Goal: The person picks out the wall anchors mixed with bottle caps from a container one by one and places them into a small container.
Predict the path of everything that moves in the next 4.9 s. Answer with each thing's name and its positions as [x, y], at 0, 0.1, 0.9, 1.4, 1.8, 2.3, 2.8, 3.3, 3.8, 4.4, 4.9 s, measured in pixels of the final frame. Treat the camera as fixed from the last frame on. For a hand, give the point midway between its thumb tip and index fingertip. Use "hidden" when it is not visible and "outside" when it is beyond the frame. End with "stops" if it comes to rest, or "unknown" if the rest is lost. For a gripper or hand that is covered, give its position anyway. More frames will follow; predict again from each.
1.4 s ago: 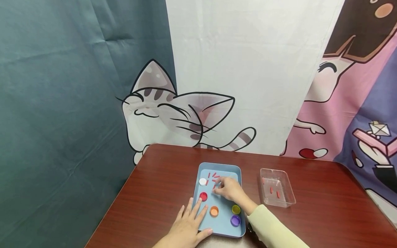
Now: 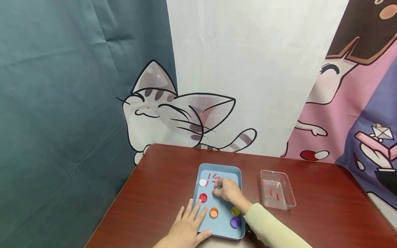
red wall anchor: [215, 188] [215, 188] [220, 184] [229, 183] [236, 180] [248, 177] [262, 176] [272, 175] [275, 175] [265, 185] [265, 185]
right hand: [214, 192] [215, 191] [220, 187] [228, 185] [236, 183] [247, 180] [261, 179] [270, 179] [273, 180] [270, 177] [256, 174]

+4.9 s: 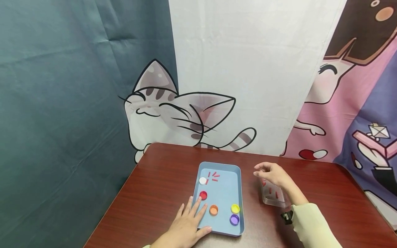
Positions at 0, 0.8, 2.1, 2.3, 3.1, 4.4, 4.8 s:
right hand: [255, 173] [237, 172] [212, 179] [209, 181] [206, 185] [208, 185] [209, 187]

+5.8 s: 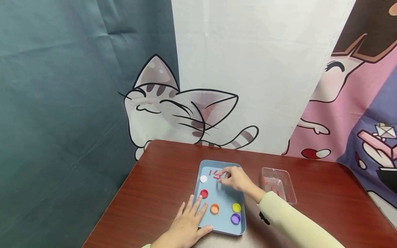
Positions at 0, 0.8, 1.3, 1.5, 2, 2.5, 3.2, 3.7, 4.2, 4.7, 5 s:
red wall anchor: [220, 177] [239, 176] [251, 174] [257, 175] [267, 173] [277, 173] [283, 172] [274, 186] stops
right hand: [219, 180] [238, 179] [250, 178] [255, 178] [266, 176] [275, 177] [280, 175] [275, 172] [258, 169] [248, 169] [244, 168]

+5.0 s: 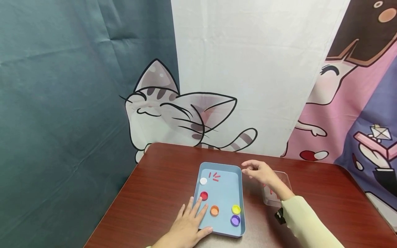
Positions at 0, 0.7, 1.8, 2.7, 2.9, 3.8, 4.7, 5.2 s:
right hand: [243, 170] [230, 172] [218, 180] [216, 181] [216, 181] [215, 181] stops

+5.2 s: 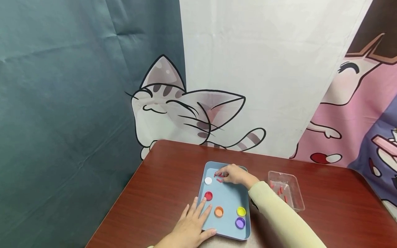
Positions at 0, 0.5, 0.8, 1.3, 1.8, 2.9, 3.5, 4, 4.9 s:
red wall anchor: [220, 181] [219, 181] [219, 182] [219, 182] [219, 182] [227, 177] [241, 176] [256, 177] [283, 178]
right hand: [218, 179] [218, 182] [218, 184] [218, 184] [219, 184] [227, 180] [241, 180] [256, 180] [281, 180]

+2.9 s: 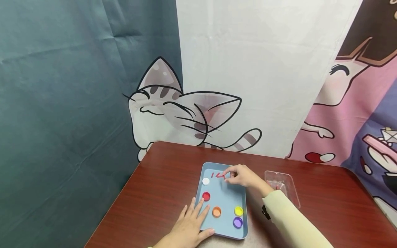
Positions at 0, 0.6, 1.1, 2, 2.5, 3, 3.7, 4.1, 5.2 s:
red wall anchor: [224, 177] [238, 176] [253, 176] [278, 177] [287, 177] [288, 176] [280, 190] stops
right hand: [224, 180] [238, 180] [253, 179] [277, 179] [286, 180] [286, 178] [274, 174] [260, 172] [231, 171]

